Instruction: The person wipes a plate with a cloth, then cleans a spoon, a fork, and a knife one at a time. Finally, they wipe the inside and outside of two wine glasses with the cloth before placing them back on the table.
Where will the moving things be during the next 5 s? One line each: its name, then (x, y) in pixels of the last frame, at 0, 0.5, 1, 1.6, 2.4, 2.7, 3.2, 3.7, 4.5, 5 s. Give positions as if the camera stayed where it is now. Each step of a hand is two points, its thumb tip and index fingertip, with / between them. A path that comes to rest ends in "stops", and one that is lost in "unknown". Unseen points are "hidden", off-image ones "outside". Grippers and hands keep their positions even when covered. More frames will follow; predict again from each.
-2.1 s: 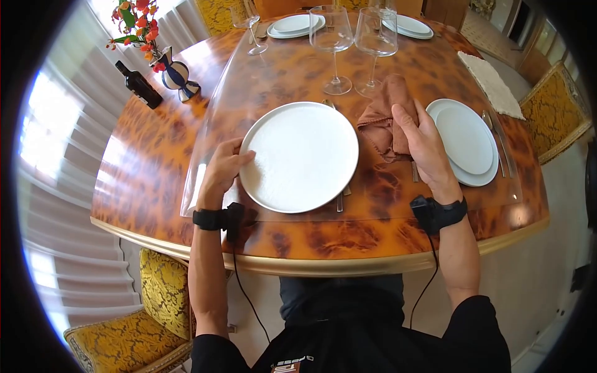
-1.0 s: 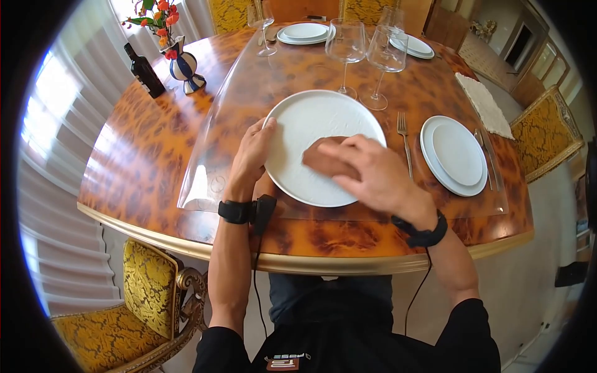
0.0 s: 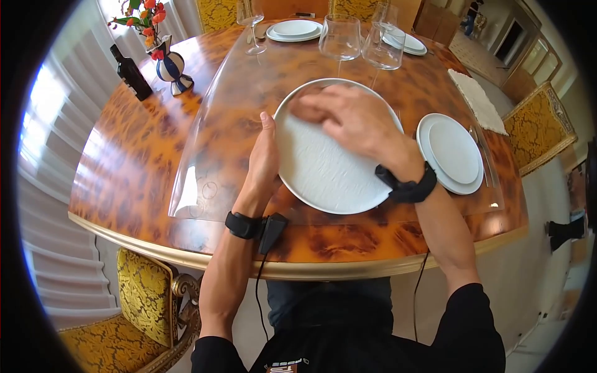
large white plate: (338, 147) (329, 137) (326, 139) (276, 124) (239, 147) (248, 145) (261, 148) stops
small white plate: hidden hidden hidden (337, 169) (337, 169) (337, 169) (341, 172) (340, 152) (351, 142) (263, 125)
brown cloth: (310, 104) (385, 116) (281, 129) (391, 111) (387, 116) (388, 119) (381, 124) (334, 148) (384, 130) (377, 134)
left hand: (266, 114)/(299, 121) (246, 113)/(279, 111) (246, 116)/(284, 114) (205, 116)/(229, 111) (191, 147)/(195, 152) (198, 153)/(199, 151) (306, 186)/(293, 178) (305, 154)/(310, 151) (293, 124)/(320, 124) (217, 125)/(229, 122)
right hand: (328, 119)/(311, 106) (409, 127)/(390, 105) (304, 146)/(278, 126) (397, 124)/(393, 100) (394, 128)/(391, 104) (393, 130)/(390, 106) (389, 138)/(383, 112) (353, 165)/(337, 142) (402, 145)/(387, 127) (396, 148)/(382, 128)

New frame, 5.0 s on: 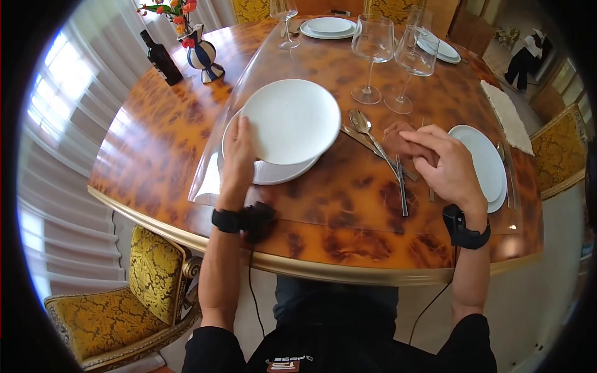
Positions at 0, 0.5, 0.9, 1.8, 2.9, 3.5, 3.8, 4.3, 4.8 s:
small white plate: (290, 121) (270, 134) (289, 141) stops
brown cloth: (403, 142) (396, 139) (399, 142) (420, 138) (435, 131) (439, 98) (420, 98) (412, 122) (388, 96)
silver fork: (400, 175) (400, 175) (400, 175) (400, 175) (385, 159) (402, 130) (389, 126) (401, 109) (382, 130)
left hand: (244, 117)/(256, 114) (235, 131)/(232, 127) (217, 134)/(209, 123) (238, 153)/(238, 138) (393, 175)/(375, 180) (397, 140)/(398, 144) (386, 137)/(390, 141) (389, 135)/(391, 147) (378, 145)/(381, 158)
right hand: (421, 158)/(409, 136) (410, 156)/(399, 133) (412, 159)/(404, 135) (430, 151)/(424, 127) (440, 144)/(438, 122) (442, 120)/(430, 96) (431, 122)/(414, 101) (433, 92)/(418, 84) (402, 100)/(395, 66)

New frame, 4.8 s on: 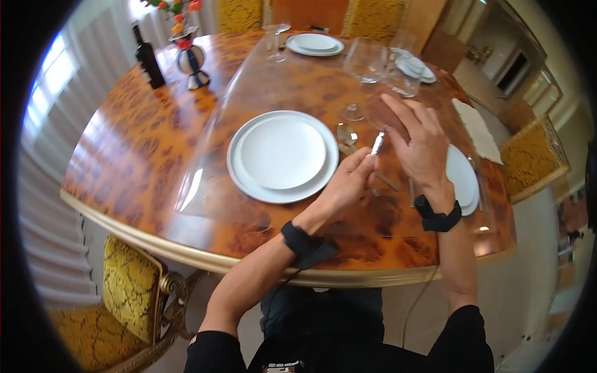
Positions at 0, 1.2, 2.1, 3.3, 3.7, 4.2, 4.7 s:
brown cloth: (386, 114) (415, 130) (417, 134) (392, 137) (409, 126) (400, 119) (404, 136)
silver fork: (378, 143) (226, 149) stops
silver spoon: (351, 141) (351, 141) (351, 141) (386, 138) (383, 137) (375, 135) (401, 134)
left hand: (373, 156)/(376, 168) (224, 159)/(218, 155) (372, 164)/(369, 152) (370, 146)/(373, 137) (370, 152)/(373, 143) (362, 147)/(367, 137) (389, 155)/(391, 165)
right hand: (397, 117)/(395, 89) (412, 134)/(417, 113) (414, 137)/(420, 120) (396, 146)/(397, 124) (410, 147)/(406, 126) (406, 135)/(396, 120) (431, 121)/(406, 122)

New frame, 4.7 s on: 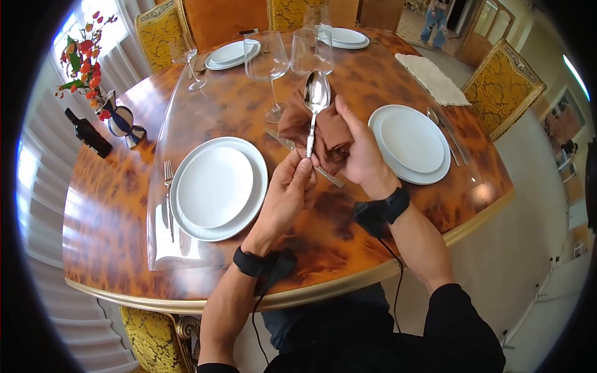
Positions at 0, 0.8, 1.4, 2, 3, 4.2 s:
brown cloth: (317, 129) (367, 88) (343, 100) (346, 99) (345, 99) (329, 96)
silver spoon: (312, 129) (297, 152) (279, 165) stops
silver table knife: (312, 162) (312, 162) (312, 162) (312, 162) (310, 163) (309, 130)
left hand: (309, 157)/(314, 167) (304, 170)/(312, 175) (291, 190)/(277, 172) (328, 176)/(310, 170) (318, 158)/(314, 148) (309, 135)/(315, 134)
right hand: (345, 98)/(315, 111) (364, 85)/(376, 71) (342, 97)/(350, 76) (344, 98)/(352, 75) (343, 99)/(351, 77) (325, 119)/(330, 79)

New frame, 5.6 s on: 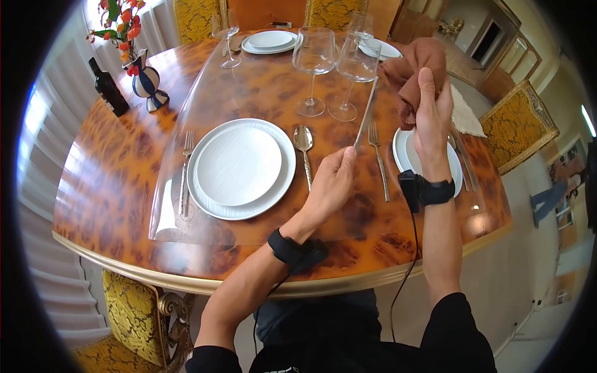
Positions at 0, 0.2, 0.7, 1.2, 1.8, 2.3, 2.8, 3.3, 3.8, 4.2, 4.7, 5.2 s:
brown cloth: (415, 76) (366, 110) (401, 107) (407, 113) (411, 117) (408, 117) (408, 116) (428, 111) (429, 112) (422, 110) (413, 97) (454, 130)
silver table knife: (361, 131) (356, 142) (351, 157) (335, 161) (339, 178) (343, 177) (342, 172) (352, 169) stops
clear wine glass: (313, 65) (313, 65) (313, 65) (313, 65) (313, 65) (313, 65) (313, 65) (313, 65) (313, 65) (300, 43) (403, 110) (412, 122)
left hand: (357, 151)/(368, 155) (353, 153)/(363, 151) (347, 165)/(346, 160) (332, 180)/(325, 163) (334, 173)/(332, 161) (339, 220)/(341, 201) (341, 216)/(341, 196) (363, 102)/(341, 92) (312, 92)/(292, 85) (307, 56)/(307, 67) (387, 134)/(388, 122) (399, 144)/(404, 139)
right hand: (426, 69)/(418, 61) (358, 121)/(363, 87) (398, 111)/(408, 95) (404, 119)/(410, 100) (405, 123)/(414, 102) (402, 123)/(413, 101) (404, 122)/(414, 101) (424, 114)/(430, 101) (426, 114)/(430, 99) (417, 115)/(425, 100) (395, 136)/(409, 96) (460, 136)/(460, 107)

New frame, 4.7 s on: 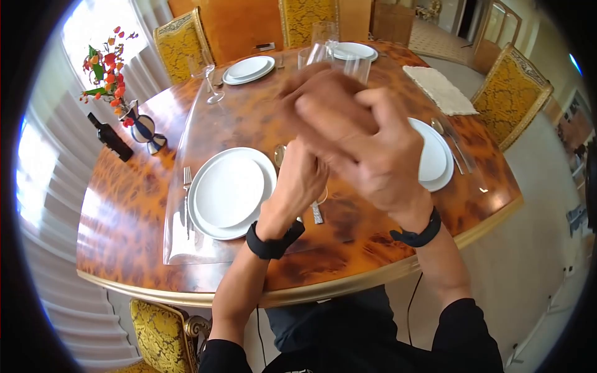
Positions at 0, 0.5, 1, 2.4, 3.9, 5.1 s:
brown cloth: (326, 103) (388, 119) (370, 84) (410, 161) (394, 116) (387, 120)
clear wine glass: (326, 117) (331, 126) (365, 159) (372, 173) (222, 70) (269, 86)
left hand: (333, 140)/(334, 128) (340, 147)/(351, 140) (354, 187)/(362, 158) (345, 192)/(346, 161) (244, 83)/(253, 94) (310, 111)/(301, 103)
right hand: (325, 143)/(313, 105) (387, 124)/(396, 92) (383, 66)/(356, 79) (423, 173)/(429, 138) (401, 121)/(410, 101) (392, 126)/(400, 107)

